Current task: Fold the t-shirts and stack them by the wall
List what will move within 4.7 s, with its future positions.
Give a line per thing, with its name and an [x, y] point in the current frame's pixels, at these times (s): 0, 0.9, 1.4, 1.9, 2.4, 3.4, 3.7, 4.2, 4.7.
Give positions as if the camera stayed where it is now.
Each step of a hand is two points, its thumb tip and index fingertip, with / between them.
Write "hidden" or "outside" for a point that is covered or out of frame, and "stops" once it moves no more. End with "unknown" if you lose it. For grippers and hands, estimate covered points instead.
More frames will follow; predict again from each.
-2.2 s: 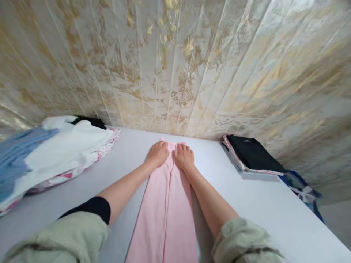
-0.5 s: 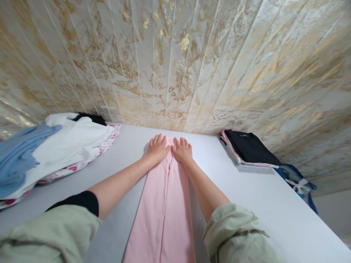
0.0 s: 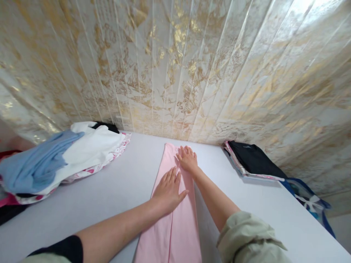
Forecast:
pink Snoopy t-shirt: [174, 208] [174, 208] [174, 208] [172, 200] [173, 196] [176, 238] [175, 200] [174, 204] [174, 200]
left hand: [186, 189]/[179, 172] outside/[179, 245] outside [139, 260]/[153, 259] [153, 249]/[158, 251] [176, 227]/[159, 234] [178, 166]/[176, 169] [166, 171]/[166, 169] [164, 165]/[164, 166]
right hand: [177, 153]/[180, 146] [176, 161]/[174, 153] outside [180, 256]/[171, 246] [183, 258]/[168, 247] [190, 235]/[189, 235] [189, 169]/[185, 164] [194, 175]/[195, 172] [192, 170]/[193, 173]

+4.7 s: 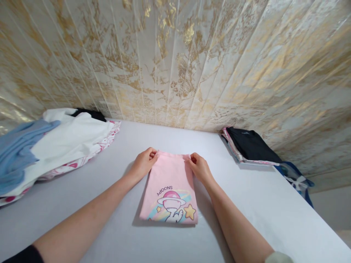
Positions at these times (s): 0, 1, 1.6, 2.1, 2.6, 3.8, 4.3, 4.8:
pink Snoopy t-shirt: [171, 188] [173, 184] [172, 183] [171, 183] [174, 157] [171, 172] stops
left hand: [158, 156]/[158, 156] [153, 153]/[155, 149] [154, 153]/[155, 151] [157, 154]/[156, 154] [164, 136]/[164, 135] [155, 191]/[157, 188] [160, 189]/[162, 191] [171, 208]/[174, 192]
right hand: [188, 160]/[190, 163] [193, 157]/[193, 155] [193, 157]/[193, 155] [190, 159]/[190, 159] [200, 142]/[195, 140] [192, 184]/[186, 185] [194, 181]/[187, 182] [181, 192]/[173, 189]

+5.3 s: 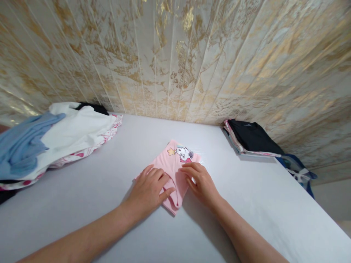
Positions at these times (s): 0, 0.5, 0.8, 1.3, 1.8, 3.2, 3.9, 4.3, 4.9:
pink Snoopy t-shirt: [172, 171] [165, 176] [163, 172] [163, 176] [158, 170] [166, 163] [160, 169] [163, 170] [163, 165]
left hand: [173, 188]/[168, 185] [154, 167]/[154, 168] [171, 190]/[177, 182] [156, 172]/[160, 171] [145, 162]/[145, 159] [161, 191]/[159, 169] [159, 165]/[156, 154] stops
right hand: [186, 176]/[179, 173] [181, 184]/[173, 185] [192, 171]/[188, 169] [190, 177]/[190, 178] [179, 188]/[173, 186] [169, 196]/[169, 174] [165, 150]/[163, 144] [153, 138]/[154, 140] [178, 139]/[178, 135]

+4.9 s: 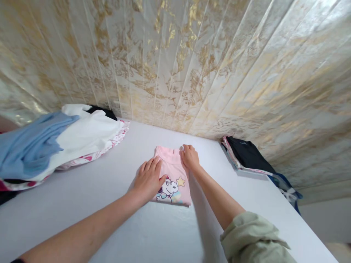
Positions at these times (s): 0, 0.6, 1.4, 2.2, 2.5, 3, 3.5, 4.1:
left hand: [164, 175]/[161, 162] [186, 223]/[189, 194] [186, 224]/[190, 201] [184, 191]/[183, 198] [181, 190]/[182, 195] [181, 191]/[182, 194] stops
right hand: [183, 150]/[183, 146] [182, 151]/[183, 146] [181, 162]/[176, 162] [185, 163]/[180, 161] [178, 169]/[177, 166] [177, 166]/[175, 165] [187, 161]/[187, 156] [191, 158]/[188, 157]

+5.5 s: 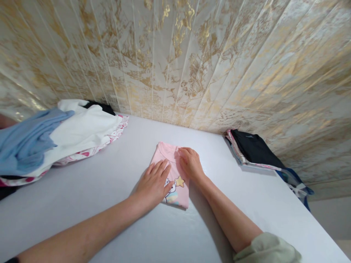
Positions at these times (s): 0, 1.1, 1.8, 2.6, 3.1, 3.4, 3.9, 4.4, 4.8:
left hand: [171, 180]/[170, 165] [172, 181]/[170, 166] [170, 180]/[170, 165] [184, 206]/[185, 184] [179, 215]/[186, 189] [180, 230]/[186, 198] [188, 250]/[189, 206] stops
right hand: [182, 156]/[177, 150] [165, 142]/[167, 146] [189, 154]/[189, 154] [189, 153]/[188, 154] [189, 153]/[189, 154] [189, 153]/[189, 154] [189, 153]/[188, 154] [189, 151]/[186, 149] [176, 153]/[175, 153]

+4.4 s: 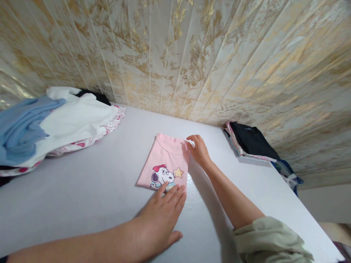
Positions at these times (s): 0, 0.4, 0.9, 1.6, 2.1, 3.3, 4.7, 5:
left hand: [185, 233]/[188, 195] [184, 233]/[187, 195] [183, 232]/[187, 194] [166, 199]/[166, 173] [150, 170]/[153, 158] [186, 144]/[187, 144] [189, 145]/[190, 144] [187, 147]/[188, 147]
right hand: [187, 143]/[185, 141] [175, 144]/[173, 145] [167, 142]/[168, 143] [165, 153]/[161, 143] [188, 151]/[185, 144] [193, 146]/[190, 145] stops

